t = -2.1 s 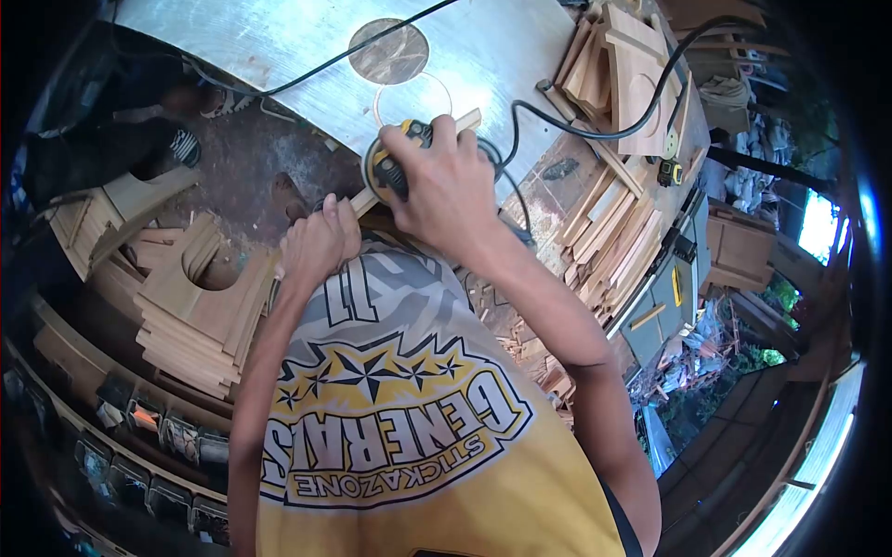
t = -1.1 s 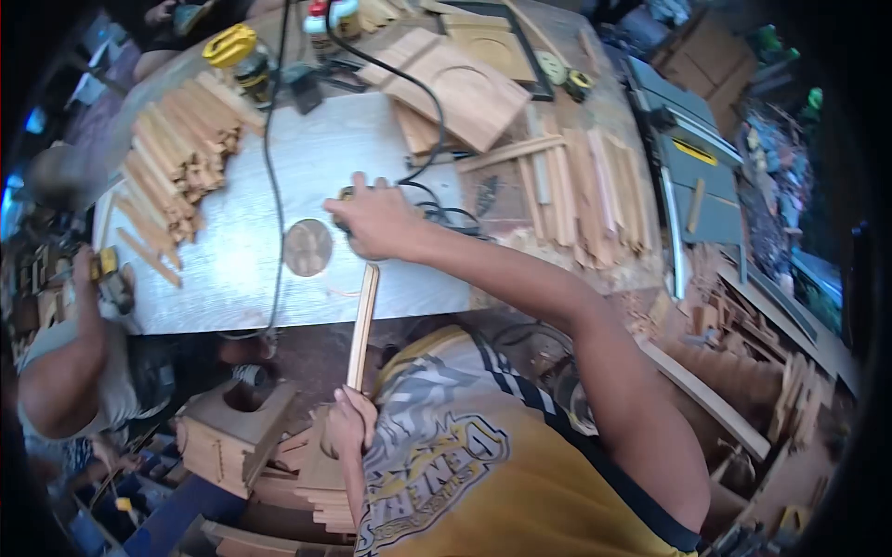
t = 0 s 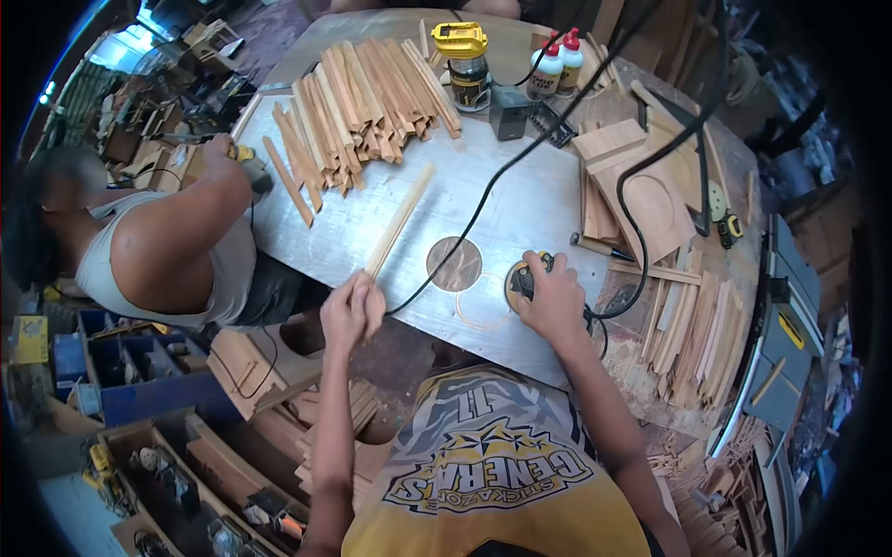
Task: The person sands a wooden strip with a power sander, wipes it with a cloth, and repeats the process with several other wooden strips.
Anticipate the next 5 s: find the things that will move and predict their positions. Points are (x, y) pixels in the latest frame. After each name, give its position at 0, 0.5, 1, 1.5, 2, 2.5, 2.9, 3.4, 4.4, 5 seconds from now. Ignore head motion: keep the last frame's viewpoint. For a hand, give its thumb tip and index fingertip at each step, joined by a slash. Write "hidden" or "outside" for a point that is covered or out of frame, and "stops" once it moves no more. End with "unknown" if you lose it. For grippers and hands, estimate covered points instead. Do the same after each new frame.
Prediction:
yellow and black orbital sander: (531, 283) (520, 284) (528, 279) (541, 278) (536, 284) (534, 283) (537, 279) (539, 282) (578, 307) (564, 300)
pale wooden strip: (394, 231) (402, 198) (365, 198) stops
wooden strip with orange streak: (432, 86) (432, 86) (432, 86) (432, 86) (432, 86) (432, 86) (433, 81) (421, 121) (440, 408) (505, 310)
round tan sanding cloth: (374, 312) (353, 226) (320, 201) (369, 223) (412, 201) (469, 156) (470, 159) (401, 217) hidden (412, 400)
left hand: (362, 283)/(357, 271) (352, 205)/(353, 199) (308, 158)/(314, 165) (358, 182)/(363, 184) (399, 161)/(400, 156) (464, 122)/(472, 131) (461, 117)/(440, 127) (401, 156)/(392, 167) (392, 497)/(395, 494) (409, 381)/(386, 355)
right hand: (521, 294)/(527, 254) (515, 291)/(534, 254) (517, 281)/(538, 244) (532, 287)/(551, 248) (524, 297)/(541, 257) (522, 294)/(541, 258) (522, 290)/(540, 255) (525, 297)/(541, 259) (575, 313)/(582, 277) (559, 305)/(573, 267)

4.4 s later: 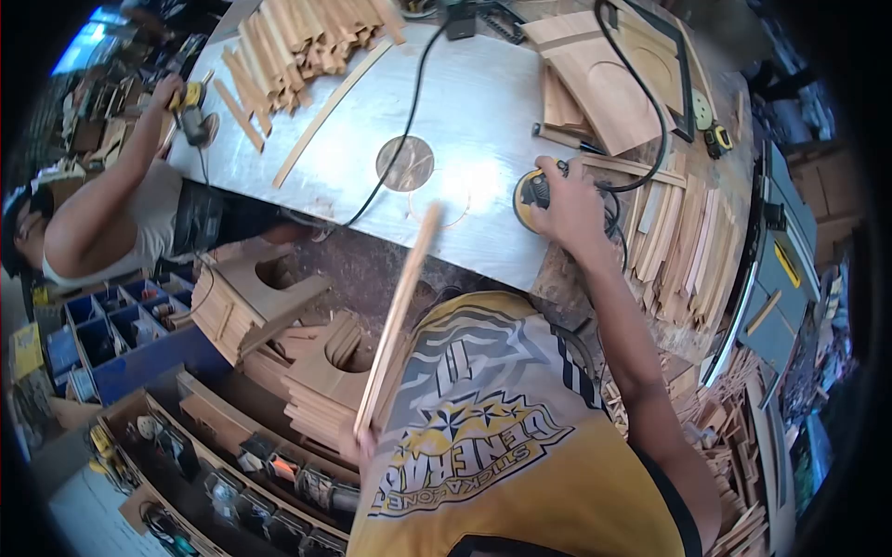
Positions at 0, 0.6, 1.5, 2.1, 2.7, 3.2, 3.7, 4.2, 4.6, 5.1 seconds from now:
yellow and black orbital sander: (539, 195) (523, 188) (527, 183) (520, 192) (412, 238) (422, 217) (418, 220) (451, 182) (464, 165) (489, 153)
wooden strip with orange streak: (397, 317) (456, 202) (458, 164) (447, 211) (413, 252) (420, 239) (429, 251) (437, 248) (443, 243) (444, 236)
round tan sanding cloth: hidden (372, 313) (445, 260) (439, 307) hidden hidden hidden hidden hidden hidden
left hand: (357, 421)/(363, 419) (367, 292)/(341, 266) (442, 257)/(415, 225) (434, 281)/(408, 286) (411, 278)/(393, 276) (417, 272)/(400, 270) (429, 282)/(410, 282) (426, 300)/(409, 298) (421, 304)/(405, 300) (417, 306)/(401, 301)
right hand: (537, 203)/(541, 161) (518, 195)/(530, 152) (520, 198)/(524, 156) (517, 197)/(524, 151) (416, 248)/(402, 208) (424, 223)/(415, 183) (420, 229)/(402, 196) (448, 176)/(442, 137) (457, 155)/(453, 117) (482, 143)/(479, 100)

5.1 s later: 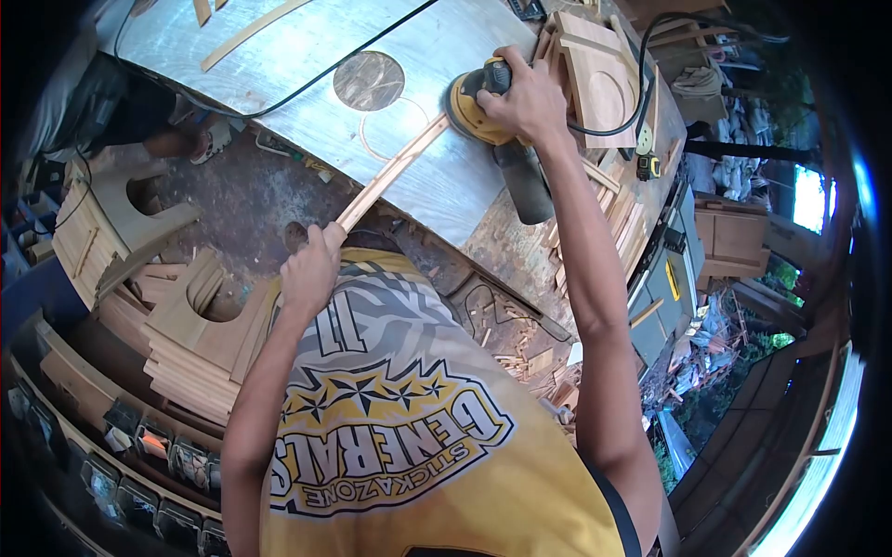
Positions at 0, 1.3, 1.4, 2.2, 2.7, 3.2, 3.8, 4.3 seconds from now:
yellow and black orbital sander: (484, 100) (389, 138) (391, 131) (408, 105) (465, 85) (462, 83) (369, 157) (452, 79)
wooden strip with orange streak: (393, 170) (440, 84) (442, 82) (384, 163) (388, 165) (355, 177) (337, 194) (357, 164)
left hand: (334, 245)/(315, 237) (357, 189)/(344, 183) (358, 185)/(349, 180) (358, 205)/(335, 201) (331, 228)/(314, 224) (293, 266)/(276, 262) (322, 224)/(304, 222) (308, 239)/(283, 239)
right hand: (484, 89)/(499, 50) (387, 154)/(383, 103) (390, 146)/(381, 88) (405, 108)/(401, 66) (466, 78)/(471, 41) (464, 82)/(469, 38) (364, 176)/(347, 128) (449, 82)/(464, 38)

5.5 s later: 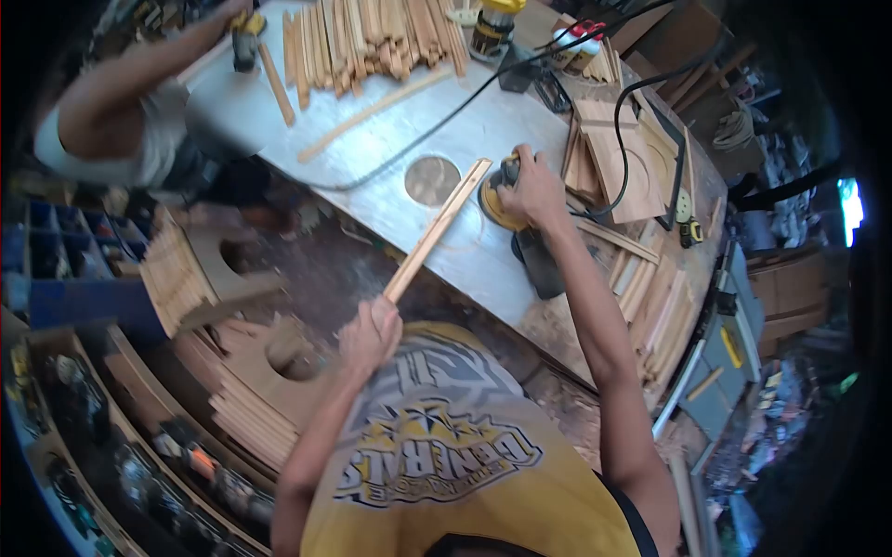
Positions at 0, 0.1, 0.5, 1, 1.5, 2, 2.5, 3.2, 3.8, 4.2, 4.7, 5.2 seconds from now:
yellow and black orbital sander: (506, 192) (515, 201) (466, 211) (455, 212) (464, 207) (461, 212) (507, 164) (499, 163) (491, 179) (437, 216) (488, 175) (414, 228)
wooden strip with orange streak: (436, 231) (440, 246) (426, 264) (425, 268) (431, 270) (430, 274) (376, 260) (392, 234) (433, 245) (419, 254) (438, 237) (415, 257)
round tan sanding cloth: (392, 334) (396, 341) (391, 340) hidden hidden hidden hidden hidden (388, 321) (392, 310) hidden hidden
left hand: (394, 311)/(371, 307) (402, 314)/(378, 314) (398, 309)/(375, 311) (405, 311)/(381, 313) (408, 316)/(385, 318) (409, 317)/(386, 316) (349, 341)/(328, 349) (335, 341)/(302, 334) (396, 293)/(372, 292) (400, 285)/(377, 281) (401, 285)/(382, 280) (407, 275)/(396, 268)
right hand: (506, 189)/(517, 154) (512, 192)/(522, 157) (467, 210)/(469, 172) (455, 205)/(451, 169) (463, 200)/(455, 167) (464, 209)/(460, 174) (504, 158)/(507, 125) (493, 153)/(500, 120) (489, 171)/(492, 135) (438, 215)/(434, 177) (484, 162)/(488, 128) (417, 232)/(409, 196)

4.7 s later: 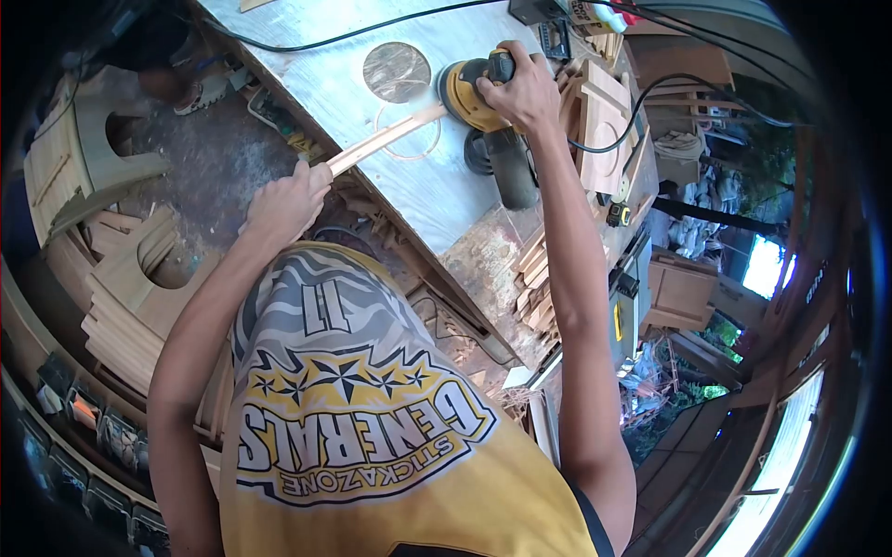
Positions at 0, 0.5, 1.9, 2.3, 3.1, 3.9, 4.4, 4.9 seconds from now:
yellow and black orbital sander: (477, 91) (378, 121) (497, 91) (499, 100) (507, 105) (532, 96) (534, 102) (521, 117)
wooden strip with orange streak: (386, 138) (353, 156) (306, 120) (382, 111) (413, 108) (500, 77) (525, 81) (559, 81)
round tan sanding cloth: hidden hidden hidden hidden hidden (417, 190) (317, 147) (623, 20)
left hand: (325, 187)/(300, 177) (337, 177)/(324, 165) (222, 243)/(194, 245) (231, 237)/(205, 222) (261, 217)/(239, 199) (443, 156)/(405, 143) (329, 107)/(300, 92) (606, 123)/(611, 101)
right hand: (481, 75)/(500, 43) (381, 128)/(386, 80) (500, 79)/(521, 49) (502, 80)/(523, 51) (501, 86)/(529, 62) (514, 87)/(516, 79) (521, 84)/(523, 77) (512, 80)/(515, 63)

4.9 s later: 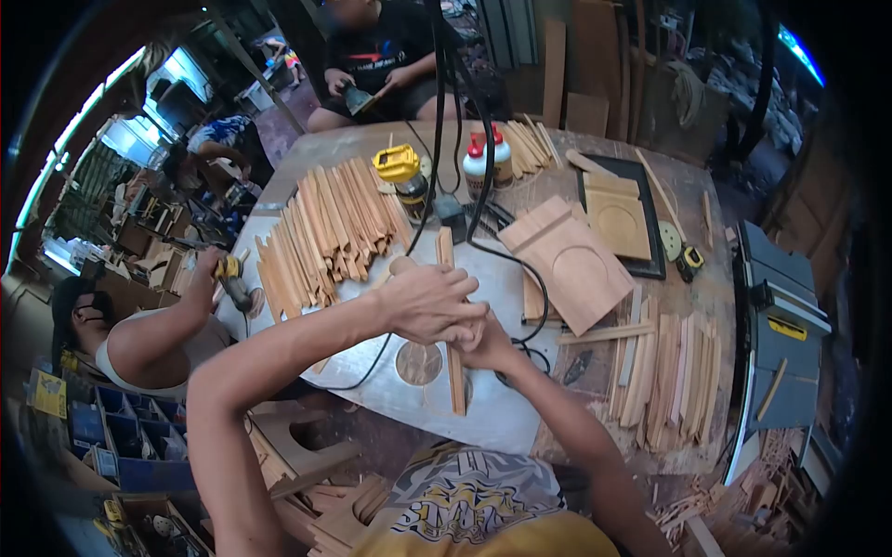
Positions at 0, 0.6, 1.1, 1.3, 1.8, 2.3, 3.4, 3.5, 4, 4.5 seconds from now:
yellow and black orbital sander: (478, 345) (464, 345) (447, 334) (439, 337) (437, 337) (433, 372) (447, 405) (435, 416) (447, 394) (435, 404)
wooden strip with orange streak: (452, 320) (443, 328) (435, 347) (423, 355) (397, 417) (430, 429) (429, 444) (426, 446) (428, 425) (418, 428)
round tan sanding cloth: (401, 269) (411, 229) (405, 240) (353, 252) hidden hidden hidden hidden hidden hidden
left hand: (470, 337)/(472, 305) (446, 308)/(468, 281) (416, 286)/(421, 286) (373, 304)/(385, 303) (359, 479)/(344, 457) (411, 486)/(405, 469) (402, 471)/(407, 451) (404, 470)/(410, 449) (398, 463)/(403, 442) (400, 465)/(401, 442)
right hand: (446, 336)/(443, 318) (435, 340)/(434, 309) (425, 339)/(436, 317) (421, 358)/(426, 334) (438, 347)/(422, 320) (427, 366)/(411, 328) (438, 401)/(432, 369) (429, 417)/(424, 385) (441, 392)/(433, 363) (432, 402)/(420, 374)

